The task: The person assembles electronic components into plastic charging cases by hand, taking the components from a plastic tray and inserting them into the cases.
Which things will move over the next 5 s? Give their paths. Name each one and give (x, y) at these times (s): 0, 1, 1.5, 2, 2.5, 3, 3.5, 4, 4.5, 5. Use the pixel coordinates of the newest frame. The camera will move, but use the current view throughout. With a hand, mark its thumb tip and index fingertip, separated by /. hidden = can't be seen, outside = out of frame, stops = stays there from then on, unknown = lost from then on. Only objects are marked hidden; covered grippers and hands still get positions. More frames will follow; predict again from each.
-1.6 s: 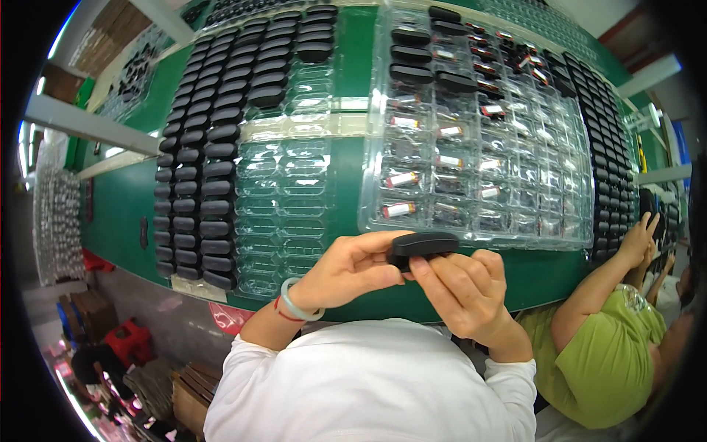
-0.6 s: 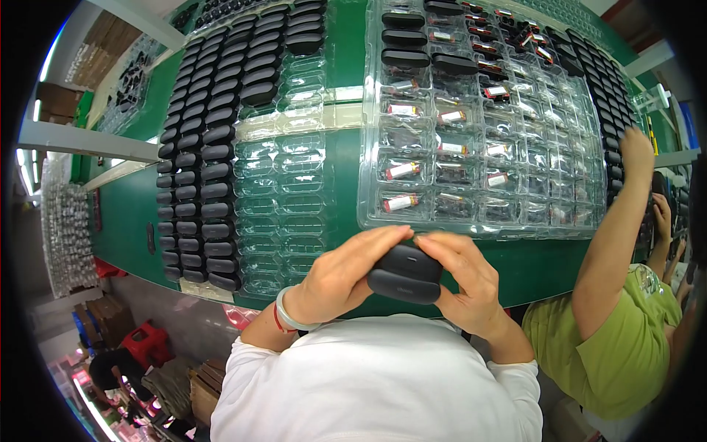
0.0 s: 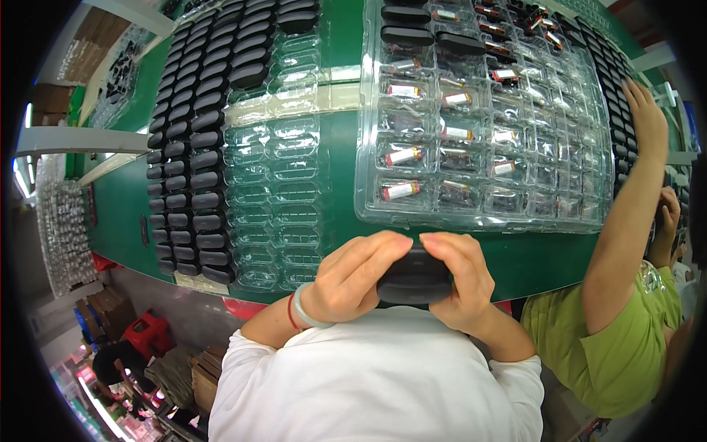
black charging case: (414, 276) (419, 236) (319, 171) (245, 90) stops
black charging case: outside outside outside outside outside outside (318, 119) (309, 241) (380, 269) (382, 274)
black insert with battery: (504, 75) (504, 75) (504, 75) (504, 75) (504, 75) (504, 75) (518, 64) (498, 187) (438, 244) (438, 251)
left hand: (380, 265)/(404, 243) (399, 268)/(403, 243) (307, 192)/(312, 162) (240, 94)/(233, 60) outside outside (305, 124)/(331, 84) (309, 259)/(322, 198) (363, 302)/(405, 241) (361, 318)/(412, 265)
right hand: (428, 266)/(428, 240) (459, 218)/(427, 213) (381, 267)/(390, 217) (406, 275)/(402, 245) (413, 291)/(409, 261) (521, 152)/(521, 135) (538, 80)/(537, 64) (519, 208)/(500, 178) (462, 261)/(447, 235) (459, 244)/(428, 235)

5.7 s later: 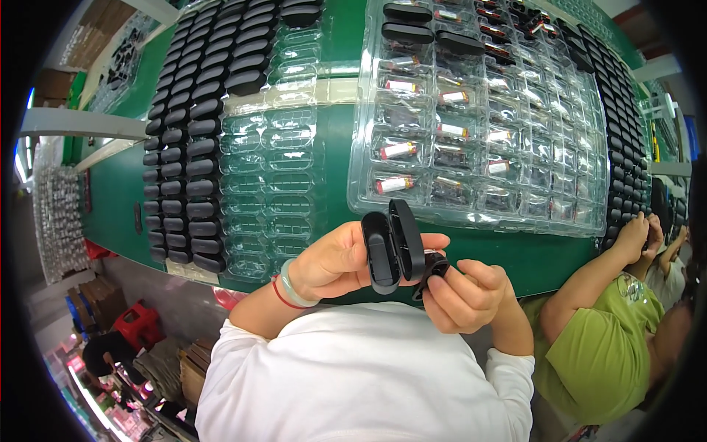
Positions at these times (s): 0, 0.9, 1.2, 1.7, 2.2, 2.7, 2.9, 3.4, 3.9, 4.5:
black charging case: (392, 246) (427, 244) (420, 266) (417, 276) (395, 260) (401, 292) (412, 298) (408, 298) (422, 314) (420, 312)
black insert with battery: (432, 272) (433, 258) (428, 278) (425, 287) (466, 274) (466, 238) (463, 231) (479, 229) (479, 225) (466, 239)
left hand: (356, 245)/(426, 228) (400, 300)/(418, 230) (393, 300)/(427, 234) (381, 319)/(436, 254) (377, 315)/(420, 231) (398, 351)/(440, 254) (416, 335)/(441, 257) (398, 357)/(446, 259) (417, 354)/(454, 280) (414, 350)/(451, 276)
right hand: (434, 287)/(426, 295) (436, 275)/(434, 266) (433, 294)/(430, 285) (439, 303)/(431, 294) (448, 283)/(456, 281) (440, 262)/(459, 239) (440, 253)/(454, 238) (467, 253)/(470, 231) (480, 251)/(471, 223) (481, 246)/(458, 230)

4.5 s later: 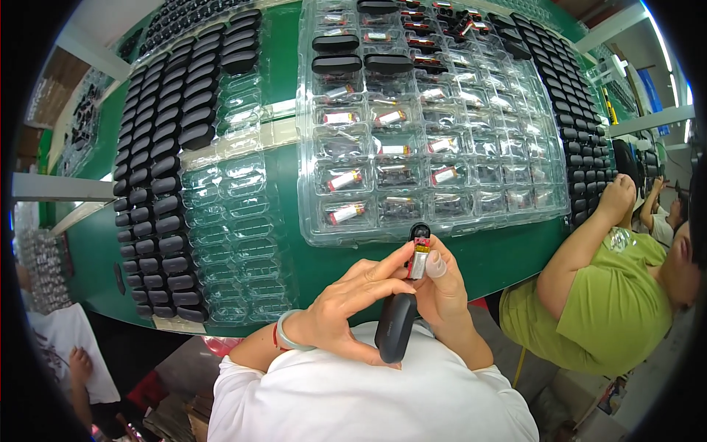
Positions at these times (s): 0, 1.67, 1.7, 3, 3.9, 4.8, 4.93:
black charging case: (395, 326) (353, 275) (353, 272) (377, 297) (380, 308) (378, 284) (380, 292)
black insert with battery: (419, 252) (434, 257) (439, 260) (382, 310) hidden hidden hidden
left hand: (396, 362)/(414, 288) (349, 318)/(377, 245) (340, 313)/(379, 247) (349, 345)/(400, 278) (341, 356)/(403, 285) (358, 290)/(363, 245) (358, 293)/(368, 260)
right hand: (439, 254)/(414, 243) (446, 264)/(434, 254) (444, 271)/(438, 259) (398, 321)/(383, 313) (391, 327)/(376, 324) (388, 289)/(389, 254) (393, 284)/(387, 252)

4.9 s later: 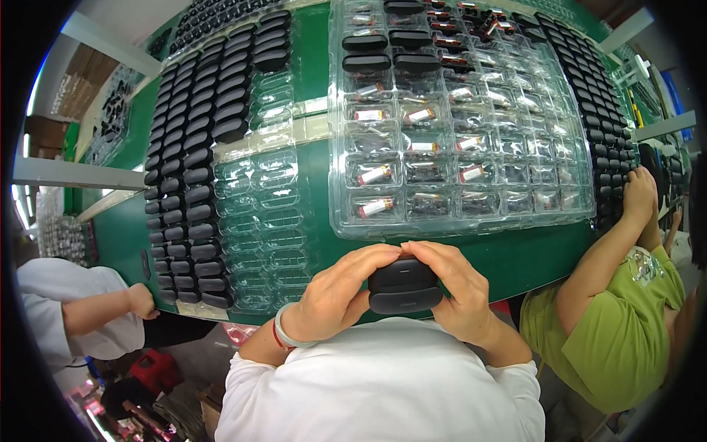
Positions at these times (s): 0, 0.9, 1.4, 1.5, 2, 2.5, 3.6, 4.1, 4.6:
black charging case: (404, 285) (409, 255) (390, 241) (384, 243) (376, 268) (232, 149) stops
black charging case: (365, 42) (365, 42) (365, 42) (365, 42) (365, 42) (365, 42) (336, 29) (289, 234) (354, 275)
black insert with battery: (455, 63) (455, 63) (455, 63) (455, 63) (455, 63) (455, 63) (455, 63) (465, 49) (450, 215)
left hand: (382, 286)/(394, 252) (385, 266)/(391, 223) (380, 263)/(387, 255) (375, 258)/(383, 252) (370, 280)/(363, 236) (230, 160)/(225, 139) (330, 27)/(348, 17) (283, 239)/(309, 211) (342, 309)/(360, 259)
right hand: (418, 278)/(413, 245) (416, 265)/(409, 233) (467, 226)/(398, 230) (468, 293)/(405, 233) (378, 291)/(384, 255) (381, 296)/(373, 268) (480, 121)/(479, 102) (472, 55)/(471, 58) (470, 212)/(442, 207)

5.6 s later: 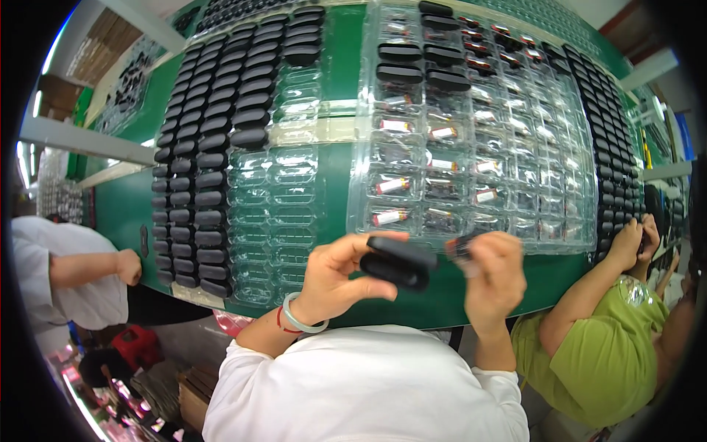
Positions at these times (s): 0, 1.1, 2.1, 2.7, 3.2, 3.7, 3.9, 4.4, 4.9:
black charging case: (398, 263) (411, 297) (406, 299) (414, 280) (408, 304) (411, 279) (424, 262) (410, 267) (384, 287)
black insert with battery: (464, 248) (418, 313) (399, 320) hidden hidden hidden (418, 270) hidden hidden
left hand: (391, 310)/(398, 259) (380, 349)/(426, 277) (379, 348)/(428, 286) (388, 289)/(411, 255) (374, 294)/(402, 265) (378, 277)/(401, 246) (395, 302)/(401, 256) (386, 278)/(392, 257) (363, 300)/(371, 268)
right hand: (467, 256)/(473, 245) (426, 325)/(417, 313) (412, 326)/(401, 313) (417, 299)/(428, 251) (418, 301)/(421, 266) (418, 276)/(421, 248) (433, 273)/(423, 258) (438, 279)/(428, 243) (383, 299)/(391, 269)

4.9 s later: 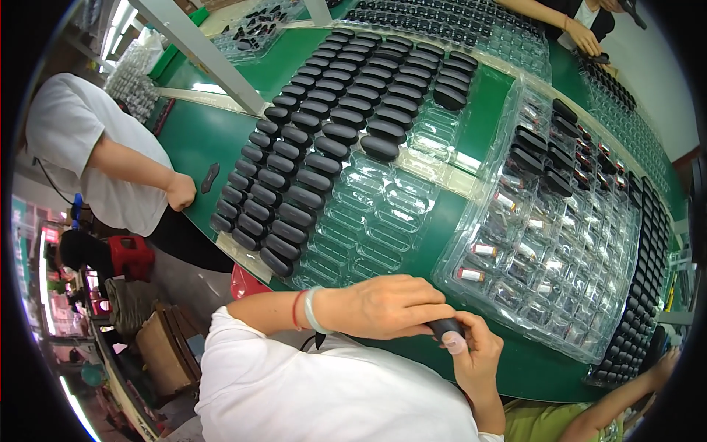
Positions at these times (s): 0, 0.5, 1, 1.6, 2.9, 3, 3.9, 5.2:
black charging case: (444, 328) (379, 158) (377, 160) stops
black charging case: (531, 140) (531, 140) (531, 140) (501, 130) (444, 285) (447, 288) (461, 273) (471, 334)
black insert with battery: (583, 177) (583, 177) (583, 177) (582, 176) (477, 322) (473, 317) (481, 318) (476, 343)
left hand: (426, 332)/(452, 309) (356, 165)/(369, 144) (518, 127)/(519, 120) (498, 118)/(523, 120) (431, 294)/(456, 289) (430, 295)/(458, 291) (436, 276)/(477, 268) (443, 359)/(485, 318)
right hand: (440, 338)/(452, 315) (434, 345)/(435, 326) (415, 350)/(411, 331) (584, 180)/(587, 174) (491, 323)/(474, 313) (486, 317)/(469, 308) (469, 327)/(464, 326) (470, 352)/(481, 341)

